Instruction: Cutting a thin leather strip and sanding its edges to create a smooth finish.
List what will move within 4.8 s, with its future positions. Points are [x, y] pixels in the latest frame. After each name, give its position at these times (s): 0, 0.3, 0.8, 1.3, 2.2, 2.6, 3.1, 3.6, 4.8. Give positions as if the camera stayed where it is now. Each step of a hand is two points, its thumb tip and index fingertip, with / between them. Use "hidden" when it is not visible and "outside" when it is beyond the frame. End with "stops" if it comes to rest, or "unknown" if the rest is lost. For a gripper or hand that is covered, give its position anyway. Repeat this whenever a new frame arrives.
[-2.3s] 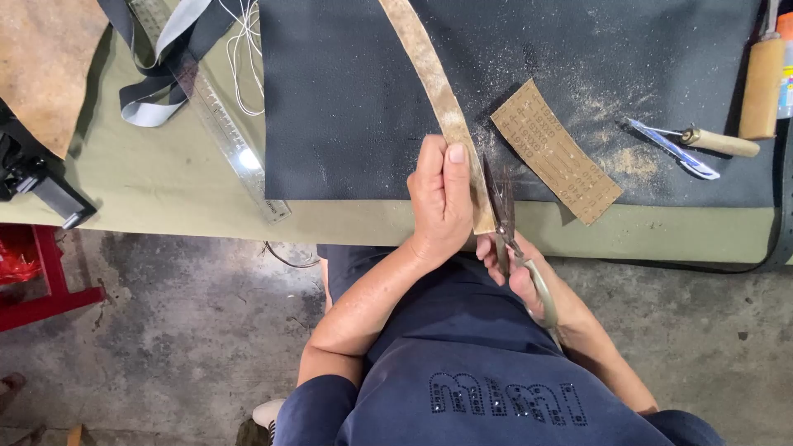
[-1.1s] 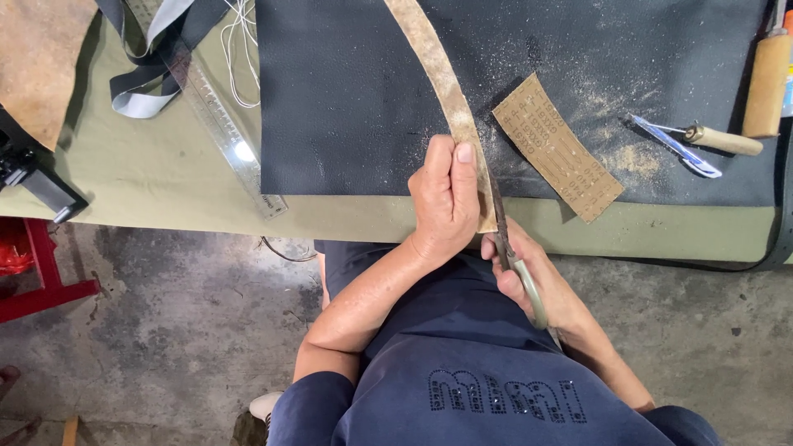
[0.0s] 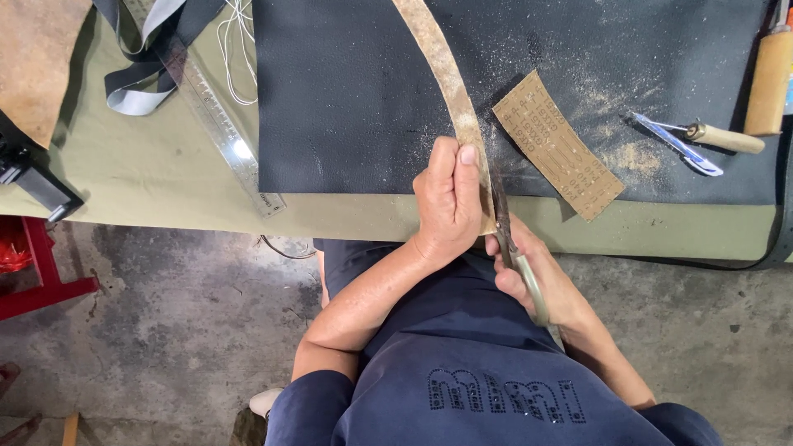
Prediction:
right hand: [495, 274]/[484, 248] [494, 272]/[483, 247] [485, 255]/[494, 259] [480, 241]/[502, 259] [492, 253]/[485, 249] [479, 268]/[481, 251] [484, 238]/[504, 267] [489, 273]/[474, 248] [467, 253]/[484, 261]

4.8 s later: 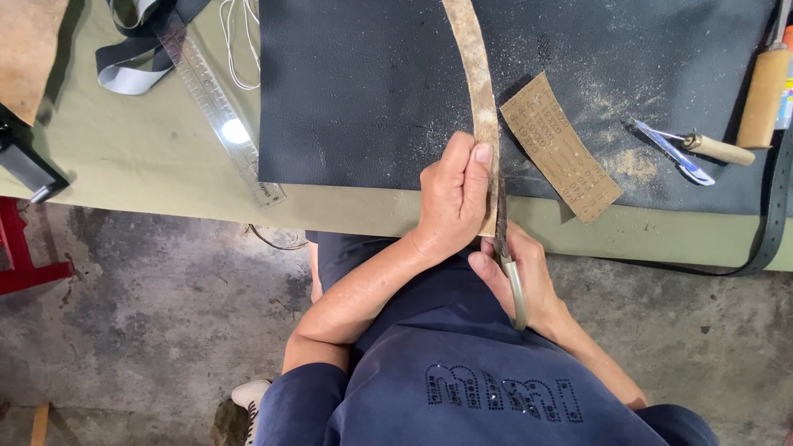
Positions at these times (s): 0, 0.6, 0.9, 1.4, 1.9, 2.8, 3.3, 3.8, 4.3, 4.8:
thin tan leather strip: [482, 99] [477, 102] [473, 105] [491, 107] [457, 112] [462, 107] [450, 100] [457, 104] [456, 103] [458, 92]
large metal scissors: [502, 245] [502, 248] [500, 250] [506, 254] [495, 264] [496, 256] [489, 251] [492, 250] [495, 250] [490, 243]
left hand: [476, 149]/[481, 174] [470, 158]/[477, 181] [468, 159]/[474, 182] [483, 166]/[486, 188] [456, 174]/[464, 196] [460, 167]/[469, 191] [450, 159]/[461, 182] [456, 163]/[463, 187] [455, 161]/[462, 185] [455, 154]/[461, 178]
right hand: [473, 253]/[487, 262] [474, 248]/[489, 268] [472, 252]/[482, 272] [473, 248]/[481, 273] [484, 285]/[473, 282] [469, 254]/[482, 277] [459, 250]/[478, 269] [474, 268]/[473, 252] [464, 243]/[476, 260] [474, 264]/[457, 222]

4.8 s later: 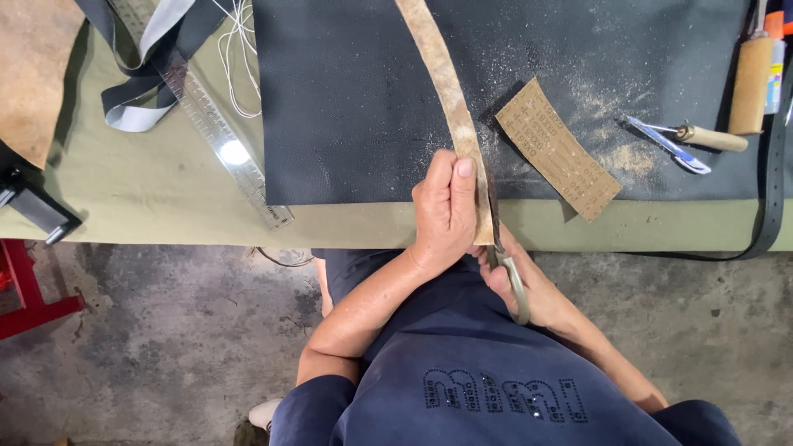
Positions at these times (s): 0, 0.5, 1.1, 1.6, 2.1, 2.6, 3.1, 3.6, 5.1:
thin tan leather strip: [455, 105] [460, 109] [458, 107] [452, 112] [448, 110] [447, 99] [435, 82] [428, 85] [459, 78]
large metal scissors: [498, 248] [498, 248] [499, 246] [499, 250] [493, 243] [504, 232] [488, 214] [467, 238] [527, 225]
left hand: [457, 165]/[464, 187] [462, 165]/[470, 188] [459, 166]/[466, 186] [454, 169]/[464, 193] [453, 167]/[462, 187] [456, 158]/[464, 179] [491, 266]/[488, 221] [462, 264]/[451, 250] [491, 221]/[504, 241]
right hand: [484, 270]/[463, 228] [493, 287]/[479, 210] [494, 298]/[470, 249] [499, 296]/[466, 240] [490, 292]/[476, 258] [557, 272]/[472, 246] [562, 245]/[447, 247] [511, 239]/[466, 260] [609, 262]/[481, 249]

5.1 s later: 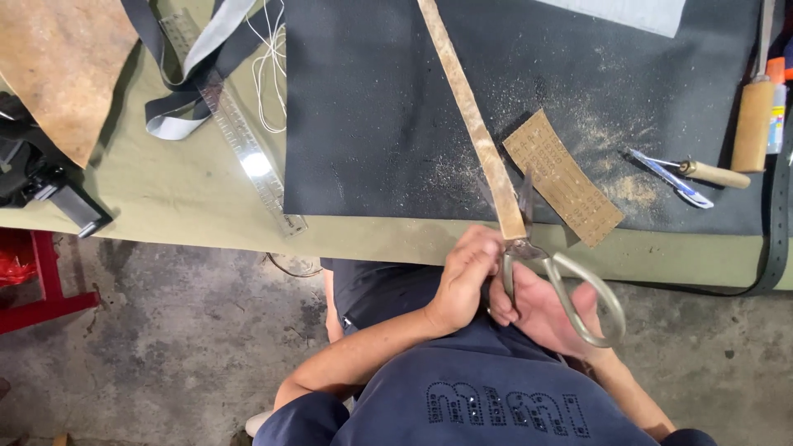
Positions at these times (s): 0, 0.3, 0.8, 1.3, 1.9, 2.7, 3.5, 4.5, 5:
thin tan leather strip: [468, 111] [464, 113] [472, 110] [479, 128] [495, 138] [491, 141] [495, 144] [483, 150] [481, 155]
large metal scissors: [527, 250] [521, 262] [533, 259] [527, 267] [526, 274] [530, 277] [525, 280] [527, 283] [531, 287]
left hand: [493, 244]/[505, 264] [487, 170]/[496, 160] [499, 178]/[502, 136] [493, 201]/[492, 153] [499, 212]/[490, 161] [503, 209]/[495, 197] [502, 214]/[492, 203] [498, 216]/[486, 205] [499, 221]/[487, 212]
right hand: [603, 290]/[483, 271] [579, 324]/[482, 279] [533, 303]/[511, 273] [527, 297]/[505, 286] [497, 284]/[504, 283] [498, 276]/[510, 284] [511, 298]/[496, 271] [519, 312]/[499, 277] [507, 280]/[514, 294]

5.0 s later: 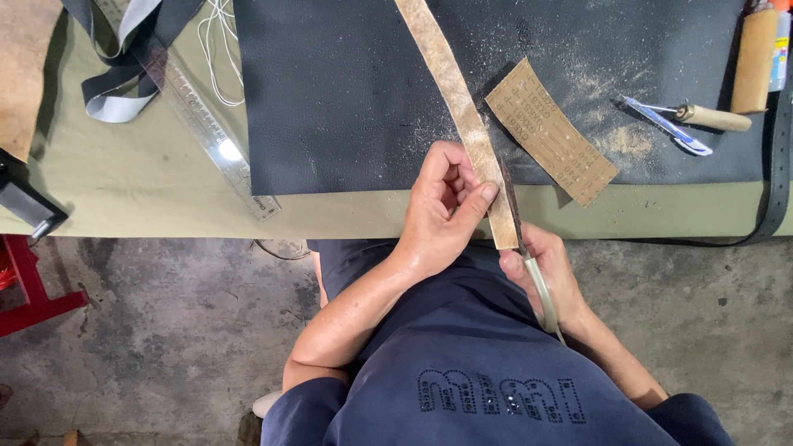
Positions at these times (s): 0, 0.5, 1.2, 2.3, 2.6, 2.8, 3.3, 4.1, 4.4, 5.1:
thin tan leather strip: [462, 109] [463, 110] [465, 117] [456, 98] [452, 98] [448, 95] [422, 72] [424, 72] [428, 69] [431, 55]
large metal scissors: [524, 251] [517, 253] [512, 256] [511, 248] [510, 246] [505, 248] [499, 242] [485, 244] [479, 244] [474, 232]
left hand: [486, 183]/[473, 174] [484, 187]/[471, 176] [484, 194]/[472, 186] [474, 171]/[451, 132] [471, 174]/[445, 127] [467, 176]/[437, 121] [460, 180]/[422, 122] [454, 182]/[421, 132] [454, 179]/[424, 135] [456, 154]/[413, 97]
right hand: [499, 246]/[507, 260] [501, 262]/[490, 265] [487, 248]/[499, 285] [498, 256]/[475, 241] [489, 244]/[497, 280] [476, 241]/[495, 276] [474, 232]/[479, 261] [465, 227]/[465, 263] [451, 233]/[459, 267] [451, 221]/[455, 257]

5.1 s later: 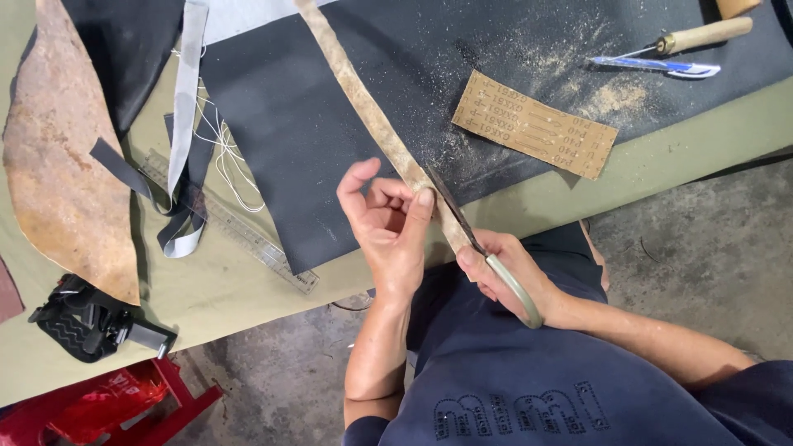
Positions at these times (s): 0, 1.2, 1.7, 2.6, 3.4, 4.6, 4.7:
thin tan leather strip: [375, 121] [322, 133] [322, 131] [334, 125] [318, 144] [341, 151] [342, 151]
large metal scissors: [480, 249] [569, 140] [505, 170] [468, 180] [458, 211] [472, 231] [470, 231]
left hand: [426, 193]/[369, 163] [402, 235]/[400, 218] [369, 277]/[360, 269] [402, 185]/[347, 131] [391, 203]/[358, 154] [417, 206]/[348, 160] [418, 206]/[350, 161]
right hand: [452, 247]/[472, 277] [578, 151]/[529, 187] [500, 188]/[487, 216] [475, 189]/[443, 210] [483, 247]/[459, 248] [479, 272]/[480, 257] [483, 283]/[475, 257]

